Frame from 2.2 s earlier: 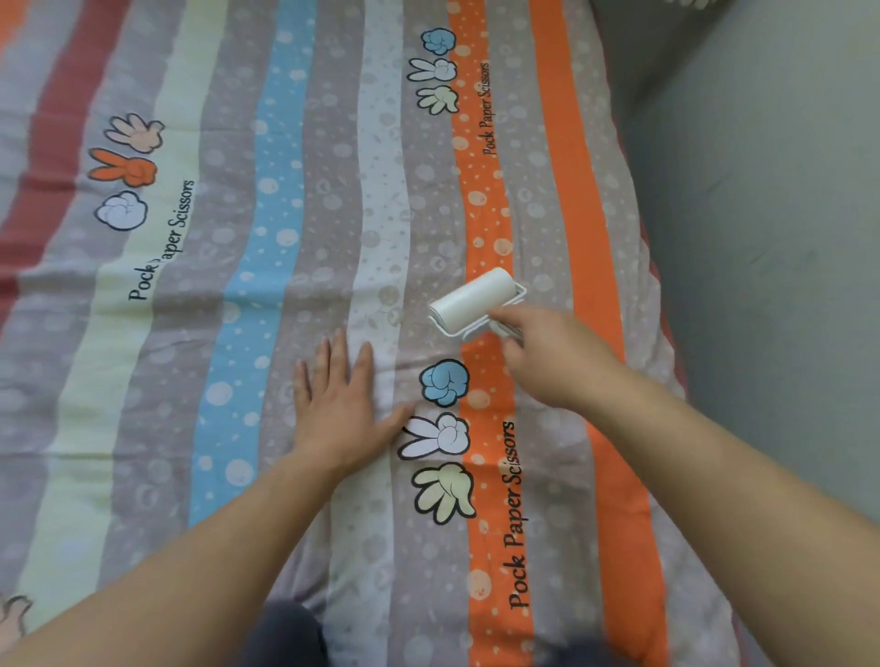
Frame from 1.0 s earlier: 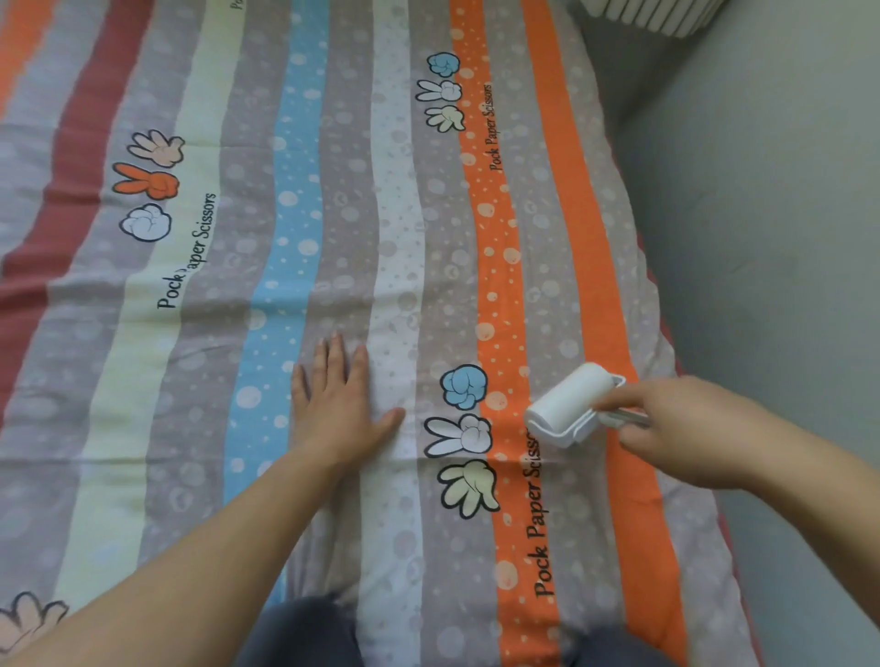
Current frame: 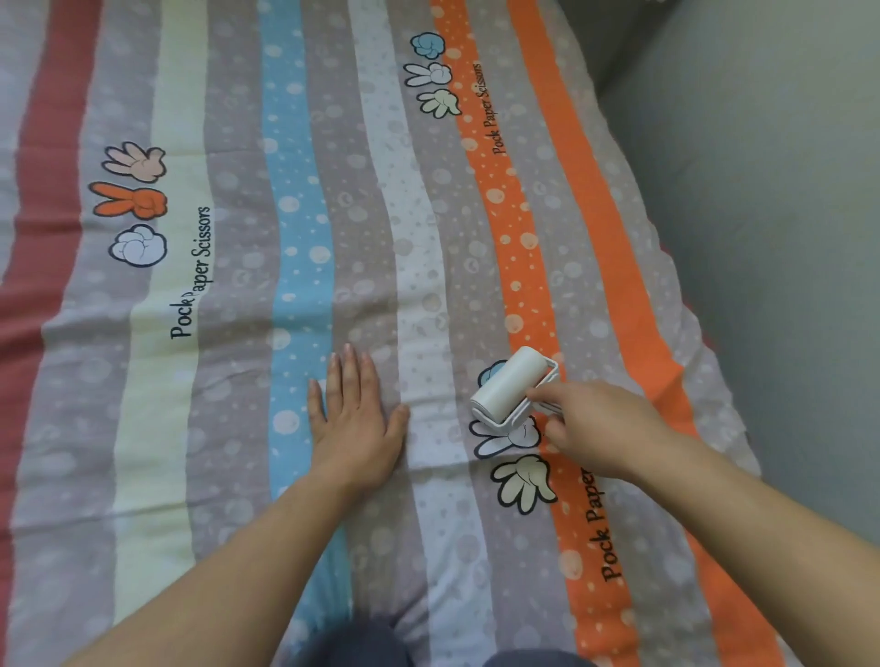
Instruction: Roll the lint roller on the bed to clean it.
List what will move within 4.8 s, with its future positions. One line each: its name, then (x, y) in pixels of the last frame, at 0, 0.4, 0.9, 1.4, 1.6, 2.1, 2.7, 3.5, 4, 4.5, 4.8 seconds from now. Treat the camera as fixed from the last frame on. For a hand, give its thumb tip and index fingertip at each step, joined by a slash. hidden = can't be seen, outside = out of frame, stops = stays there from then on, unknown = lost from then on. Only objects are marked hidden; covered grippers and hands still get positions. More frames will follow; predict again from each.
white lint roller: (516, 389) (592, 454) (390, 310) (434, 377) (466, 411) (510, 442) (305, 317) (421, 436) (449, 444) (260, 308) (280, 339)
left hand: (399, 396)/(356, 347) (406, 437)/(368, 378) (374, 454)/(300, 375) (374, 453)/(302, 378) (370, 444)/(302, 379) (344, 442)/(297, 384) (285, 419)/(233, 369) (284, 433)/(241, 384) (277, 437)/(241, 387) (209, 409)/(177, 363) (203, 410)/(176, 365)
right hand: (552, 410)/(521, 388) (637, 468)/(599, 449) (429, 346)/(401, 319) (474, 409)/(450, 391) (503, 440)/(481, 422) (559, 457)/(520, 439) (343, 359)/(316, 319) (457, 461)/(428, 432) (499, 462)/(456, 437) (294, 344)/(277, 312) (308, 374)/(291, 340)

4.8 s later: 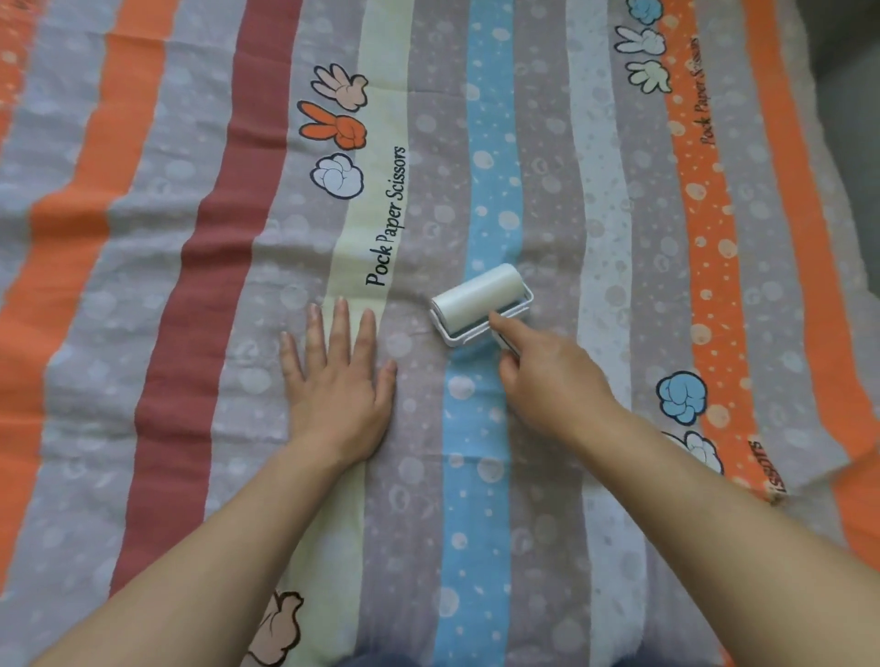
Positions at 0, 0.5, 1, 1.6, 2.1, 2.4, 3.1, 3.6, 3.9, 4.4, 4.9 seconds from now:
white lint roller: (480, 303) (527, 362) (586, 436) (563, 367) (441, 336) (487, 411) (487, 395) (326, 294) (362, 382) (406, 469) (209, 220)
left hand: (387, 356)/(362, 305) (409, 356)/(367, 306) (414, 355)/(369, 302) (397, 411)/(332, 335) (396, 426)/(325, 334) (379, 405)/(327, 335) (276, 388)/(243, 325) (242, 395)/(219, 324) (249, 390)/(215, 327) (238, 404)/(207, 338) (166, 338)/(134, 278)
right hand: (506, 345)/(488, 305) (557, 408)/(541, 358) (620, 479)/(593, 423) (606, 417)/(566, 368) (465, 385)/(448, 343) (519, 458)/(496, 407) (540, 442)/(493, 401) (351, 344)/(342, 322) (389, 436)/(378, 396) (453, 503)/(425, 467) (229, 268)/(227, 245)

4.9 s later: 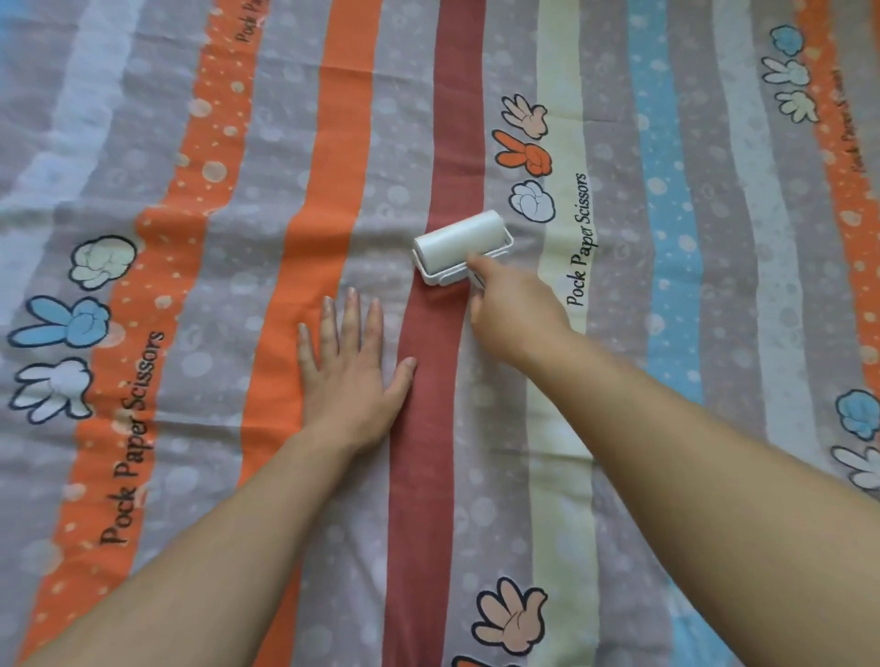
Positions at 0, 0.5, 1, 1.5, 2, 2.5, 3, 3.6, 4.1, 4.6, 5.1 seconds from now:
white lint roller: (461, 246) (542, 388) (592, 460) (441, 305) (432, 333) (496, 446) (374, 296) (349, 325) (387, 398) (433, 493) (256, 261)
left hand: (409, 352)/(372, 296) (401, 367)/(362, 310) (400, 367)/(362, 309) (365, 398)/(318, 320) (364, 397)/(312, 315) (356, 396)/(309, 332) (294, 378)/(254, 310) (259, 360)/(233, 303) (269, 358)/(236, 300) (257, 413)/(229, 350) (211, 393)/(159, 317)
right hand: (482, 291)/(466, 268) (577, 427)/(548, 385) (638, 504)/(601, 470) (478, 351)/(457, 333) (458, 381)/(444, 353) (531, 495)/(505, 452) (409, 336)/(391, 306) (365, 371)/(357, 322) (408, 449)/(398, 398) (474, 539)/(446, 503) (271, 316)/(266, 296)

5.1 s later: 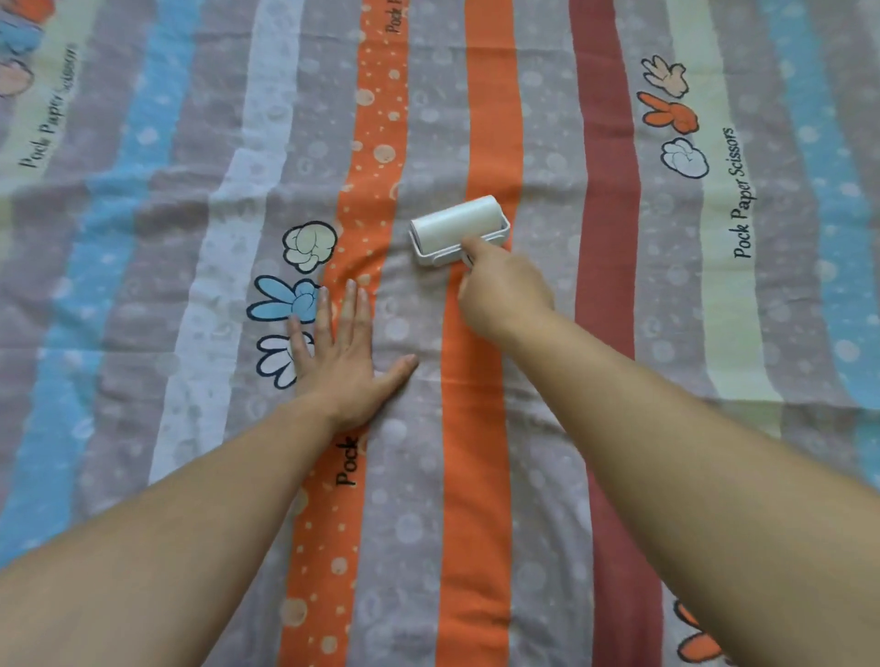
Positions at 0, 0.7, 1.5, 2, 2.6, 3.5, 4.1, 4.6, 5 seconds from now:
white lint roller: (458, 228) (530, 374) (358, 206) (396, 300) (440, 379) (308, 230) (334, 317) (354, 374) (237, 219)
left hand: (412, 354)/(357, 288) (399, 346)/(363, 288) (313, 338)/(265, 274) (300, 330)/(267, 277) (306, 332)/(268, 276) (253, 324)/(231, 268) (260, 325)/(235, 270) (255, 328)/(230, 269) (204, 308)/(165, 253)
right hand: (474, 278)/(461, 262) (562, 420)/(537, 373) (372, 246)/(366, 222) (416, 345)/(407, 307) (466, 431)/(448, 379) (326, 273)/(321, 251) (349, 359)/(345, 323) (373, 422)/(363, 375) (256, 271)/(249, 227)

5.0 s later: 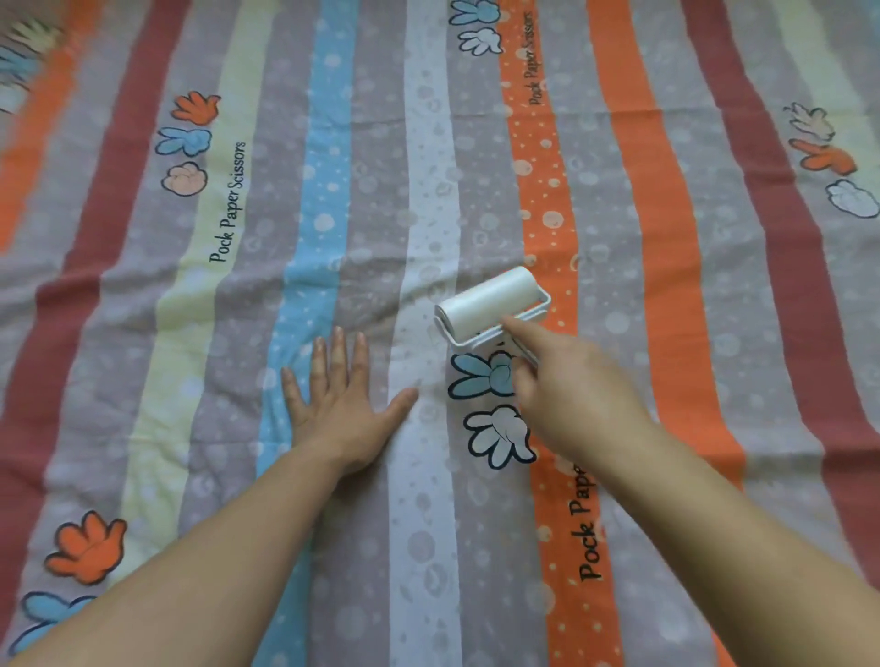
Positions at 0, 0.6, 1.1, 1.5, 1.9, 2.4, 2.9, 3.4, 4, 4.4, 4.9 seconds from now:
white lint roller: (491, 305) (479, 345) (547, 443) (585, 453) (383, 288) (432, 383) (474, 461) (308, 284) (354, 383) (380, 441) (241, 314)
left hand: (414, 387)/(359, 333) (408, 386)/(359, 333) (389, 402)/(358, 353) (341, 423)/(307, 372) (326, 410)/(288, 354) (326, 409)/(289, 354) (303, 420)/(261, 363) (299, 430)/(234, 347) (286, 407)/(240, 350) (276, 429)/(237, 370) (204, 409)/(164, 358)
right hand: (520, 356)/(497, 312) (506, 389)/(487, 357) (584, 492)/(559, 449) (643, 501)/(591, 461) (413, 337)/(397, 318) (459, 431)/(447, 402) (508, 498)/(481, 461) (326, 334)/(320, 299) (379, 427)/(367, 398) (409, 481)/(394, 444) (262, 351)/(255, 314)

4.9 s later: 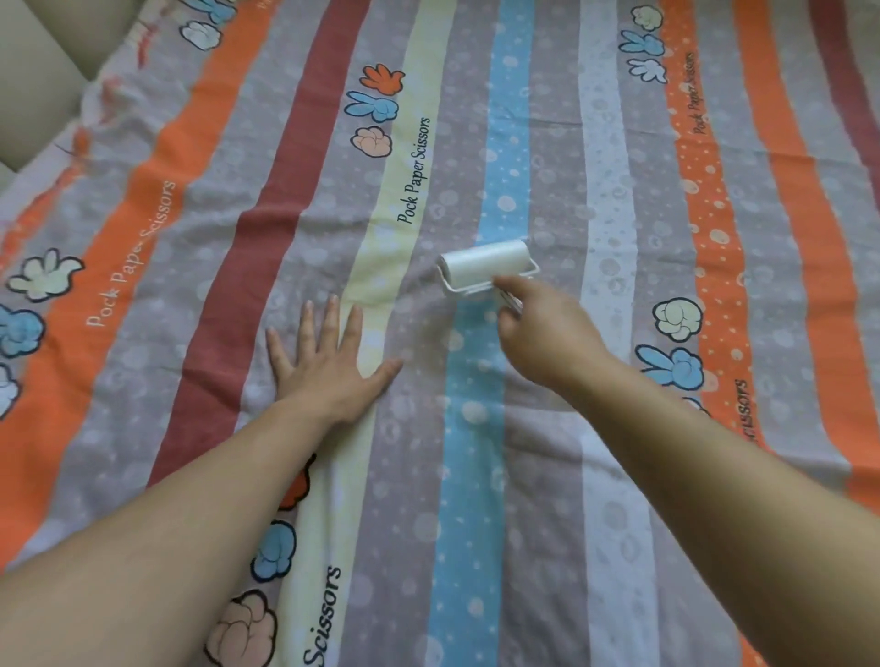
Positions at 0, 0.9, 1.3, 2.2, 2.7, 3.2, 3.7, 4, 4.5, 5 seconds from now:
white lint roller: (485, 267) (525, 389) (540, 380) (396, 312) (436, 380) (403, 334) (299, 223) (320, 306) (339, 382) (218, 210)
left hand: (401, 355)/(355, 302) (399, 358)/(354, 305) (362, 359)/(324, 304) (298, 314)/(273, 269) (304, 321)/(273, 277) (256, 342)/(203, 288) (248, 339)/(189, 284) (245, 335)/(189, 284) (218, 346)/(179, 298) (198, 346)/(143, 288)
right hand: (506, 304)/(490, 271) (548, 430)/(530, 387) (582, 422)/(549, 388) (411, 353)/(400, 314) (455, 422)/(439, 384) (436, 380)/(410, 350) (312, 265)/(310, 245) (331, 341)/(328, 320) (356, 425)/(349, 397) (227, 238)/(233, 218)

